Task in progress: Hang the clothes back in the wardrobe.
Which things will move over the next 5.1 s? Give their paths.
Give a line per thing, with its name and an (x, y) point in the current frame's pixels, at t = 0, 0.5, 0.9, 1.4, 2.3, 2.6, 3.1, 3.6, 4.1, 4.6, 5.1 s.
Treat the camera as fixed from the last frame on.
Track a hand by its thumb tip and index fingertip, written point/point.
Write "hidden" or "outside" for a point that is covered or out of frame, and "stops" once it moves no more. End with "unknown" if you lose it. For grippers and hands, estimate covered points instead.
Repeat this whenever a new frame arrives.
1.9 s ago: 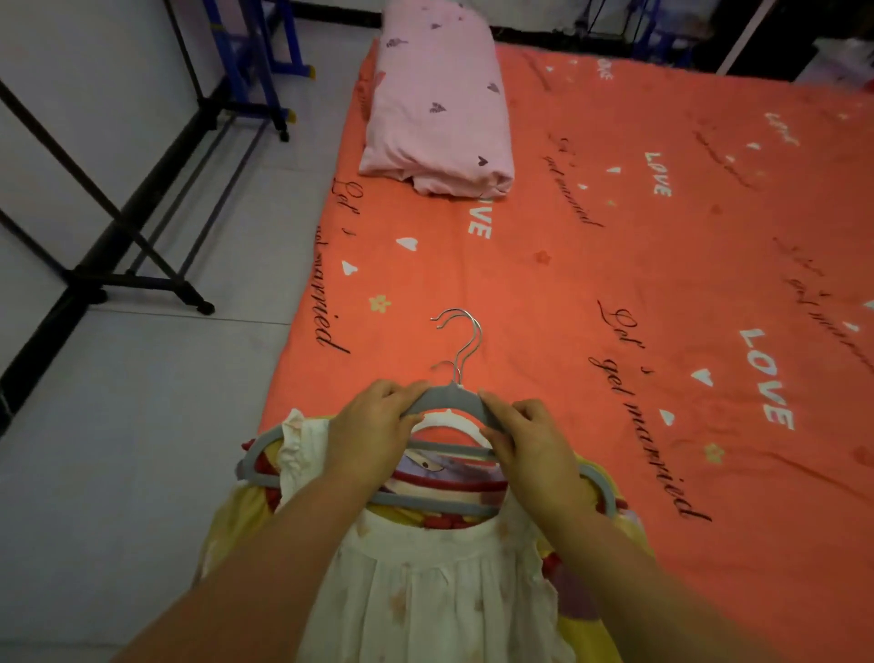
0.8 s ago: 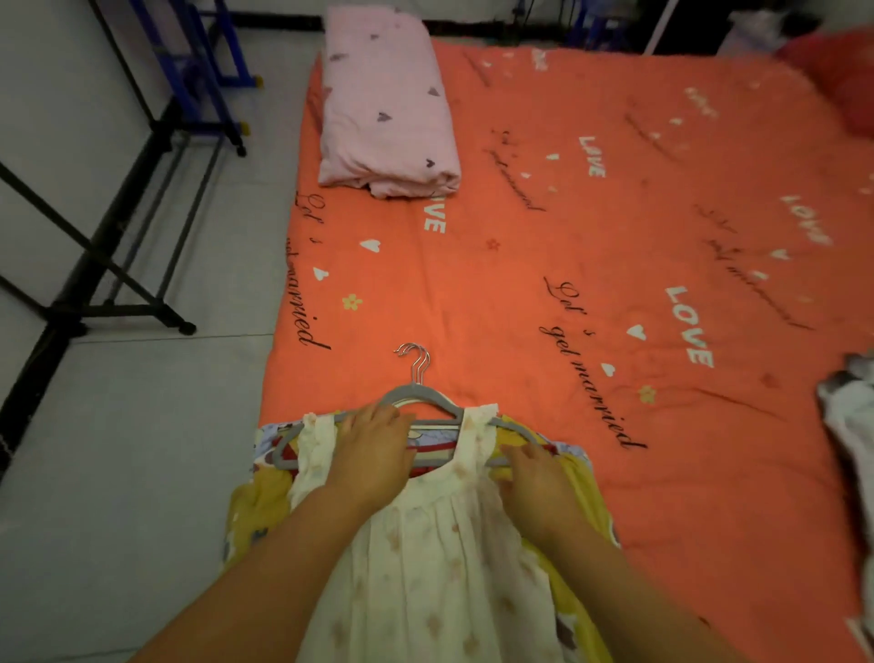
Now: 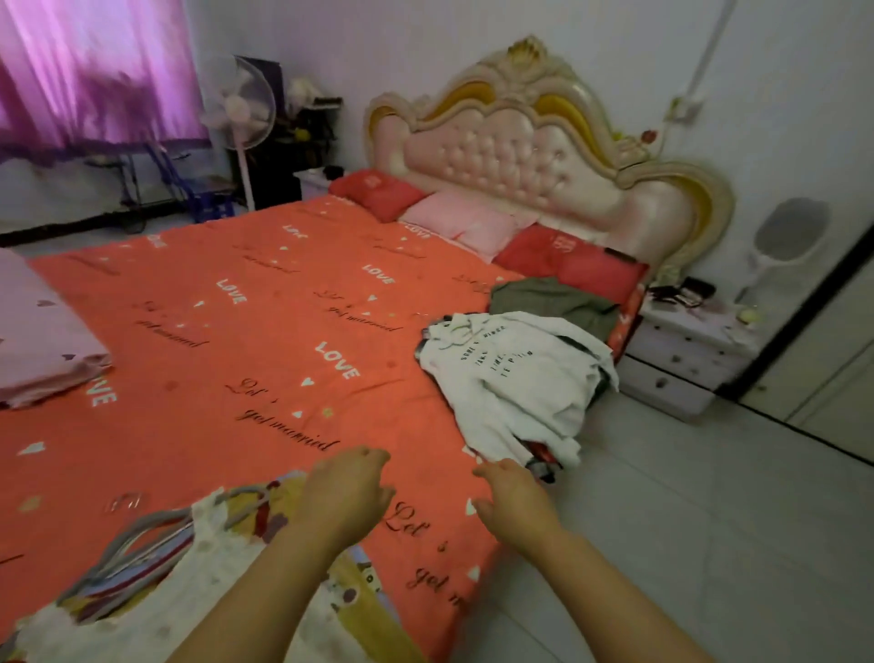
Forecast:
bunch of hangered clothes with olive green shirt: (553, 303) (553, 303) (553, 303) (553, 303) (553, 303) (553, 303) (553, 303) (553, 303) (522, 294) (547, 258) (602, 194)
left hand: (399, 475)/(391, 436) (644, 434)/(626, 413) (658, 372)/(643, 356) (640, 308)/(628, 301) (585, 260)/(574, 259) (563, 256)/(550, 254) (527, 267)/(515, 268) (497, 289)/(483, 289) (498, 288)/(484, 287) (518, 258)/(505, 256) (558, 208)/(545, 199)
right hand: (471, 492)/(470, 458) (688, 446)/(675, 431) (689, 380)/(680, 369) (666, 311)/(658, 305) (603, 260)/(594, 258) (579, 255)/(570, 253) (533, 263)/(523, 264) (486, 284)/(480, 285) (481, 275)/(481, 274) (517, 230)/(520, 226) (565, 170)/(571, 164)

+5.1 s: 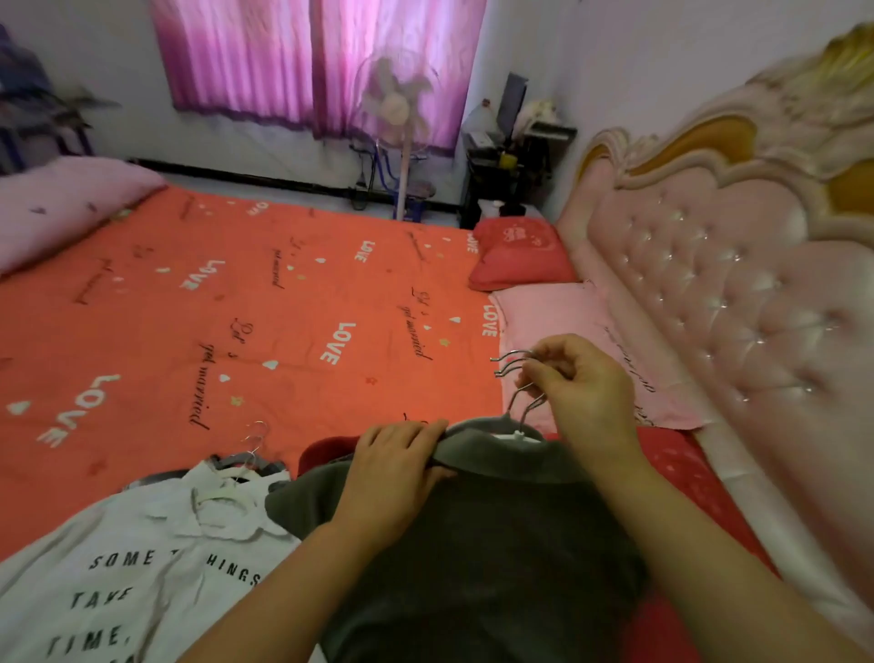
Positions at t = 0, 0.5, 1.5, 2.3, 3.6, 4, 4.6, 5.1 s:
bunch of hangered clothes with olive green shirt: (485, 567) hidden hidden outside outside outside stops
left hand: (452, 457)/(443, 404) (134, 509)/(102, 391) unknown
right hand: (522, 362)/(525, 355) (155, 211)/(46, 163) unknown

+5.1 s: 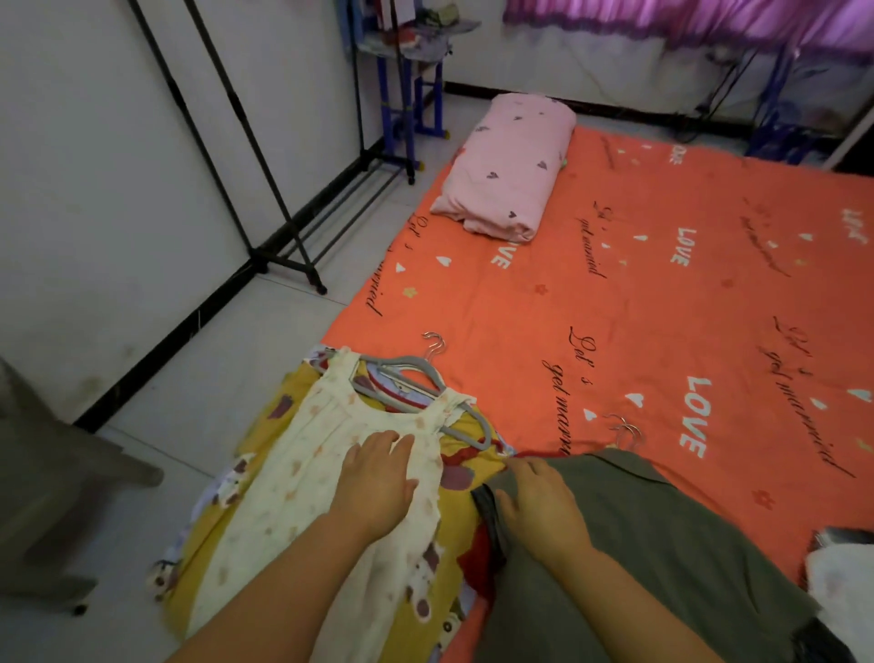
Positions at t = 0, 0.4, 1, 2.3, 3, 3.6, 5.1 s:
white patterned sleeveless dress on gray hanger: (307, 506) (307, 506) (307, 506) (150, 511) outside hidden hidden
left hand: (420, 468)/(412, 423) (346, 421)/(349, 388) (382, 397)/(383, 372) outside unknown
right hand: (497, 483)/(502, 450) (406, 447)/(418, 426) (420, 390)/(437, 373) (81, 371)/(57, 291) unknown

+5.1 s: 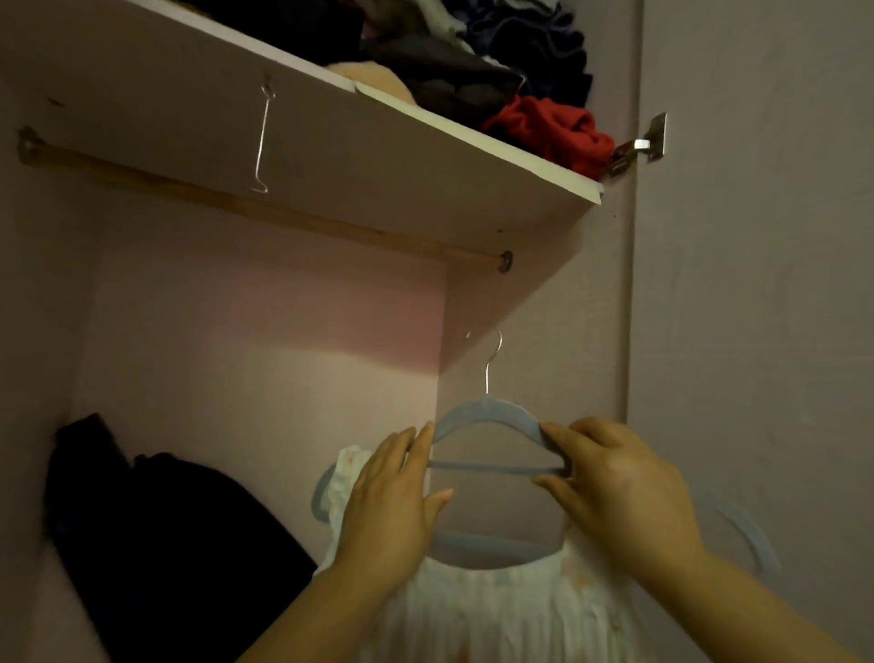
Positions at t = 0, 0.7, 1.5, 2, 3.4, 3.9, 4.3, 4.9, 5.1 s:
white patterned sleeveless dress on gray hanger: (492, 629) (490, 434) (473, 464) (461, 511) stops
left hand: (449, 474)/(424, 405) (459, 383)/(446, 348) (449, 403)/(439, 372) (414, 499)/(403, 466) unknown
right hand: (544, 502)/(545, 443) (512, 300)/(519, 287) (494, 350)/(492, 330) (463, 510)/(466, 482) unknown

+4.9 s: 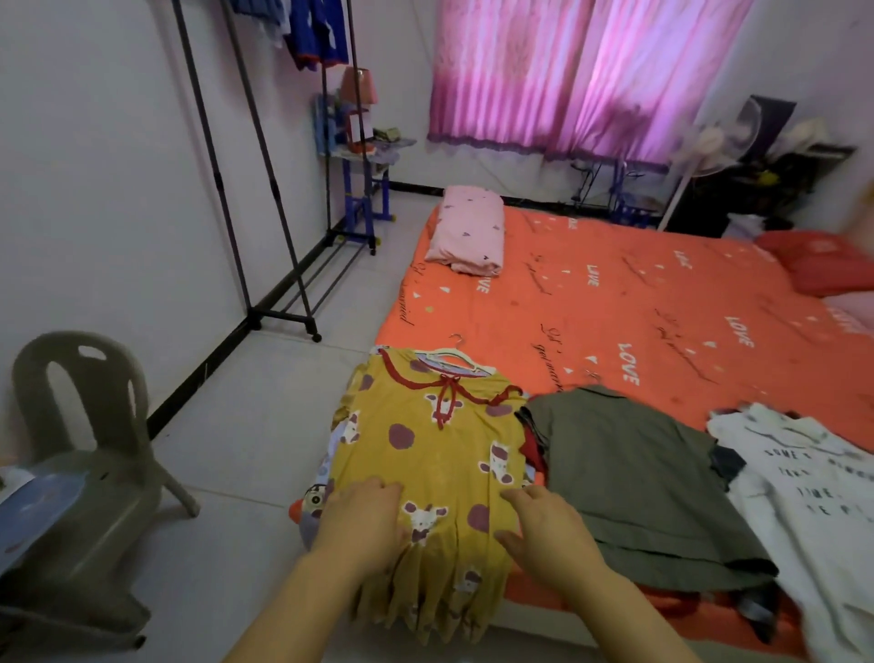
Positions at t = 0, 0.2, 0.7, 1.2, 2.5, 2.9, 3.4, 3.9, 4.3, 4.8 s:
yellow red-trimmed nightdress on white hanger: (430, 485) (430, 485) (430, 485) (442, 483) (404, 416) (241, 523) hidden hidden hidden hidden
left hand: (413, 510)/(404, 475) (406, 440)/(400, 412) (413, 363)/(407, 351) (441, 352)/(435, 345) (360, 314)/(346, 291) outside unknown
right hand: (489, 521)/(492, 481) (468, 449)/(476, 418) (457, 374)/(463, 361) (462, 357)/(462, 355) (390, 311)/(387, 306) (103, 412)/(76, 410) unknown

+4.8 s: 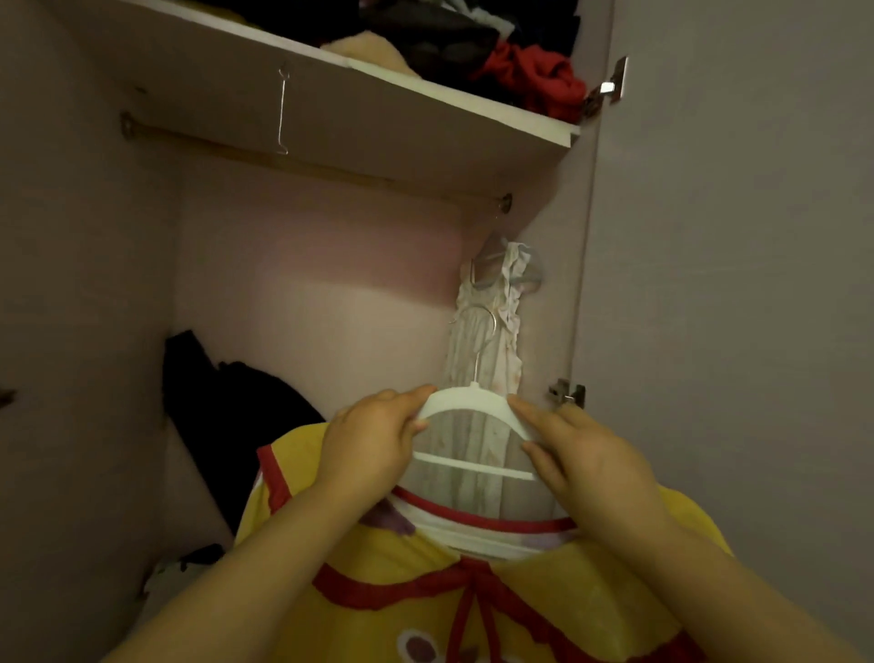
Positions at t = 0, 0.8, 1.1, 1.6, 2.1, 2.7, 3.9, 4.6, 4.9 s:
yellow red-trimmed nightdress on white hanger: (471, 629) (467, 375) (456, 335) (453, 331) (456, 363) (463, 409) hidden hidden hidden
left hand: (424, 411)/(443, 380) (452, 288)/(452, 265) (445, 285)/(448, 263) (432, 302)/(436, 281) (435, 330)/(437, 306) (440, 513)/(439, 496) unknown
right hand: (518, 434)/(502, 385) (502, 280)/(493, 262) (494, 251)/(491, 240) (480, 247)/(476, 234) (474, 291)/(473, 274) (487, 539)/(488, 525) unknown

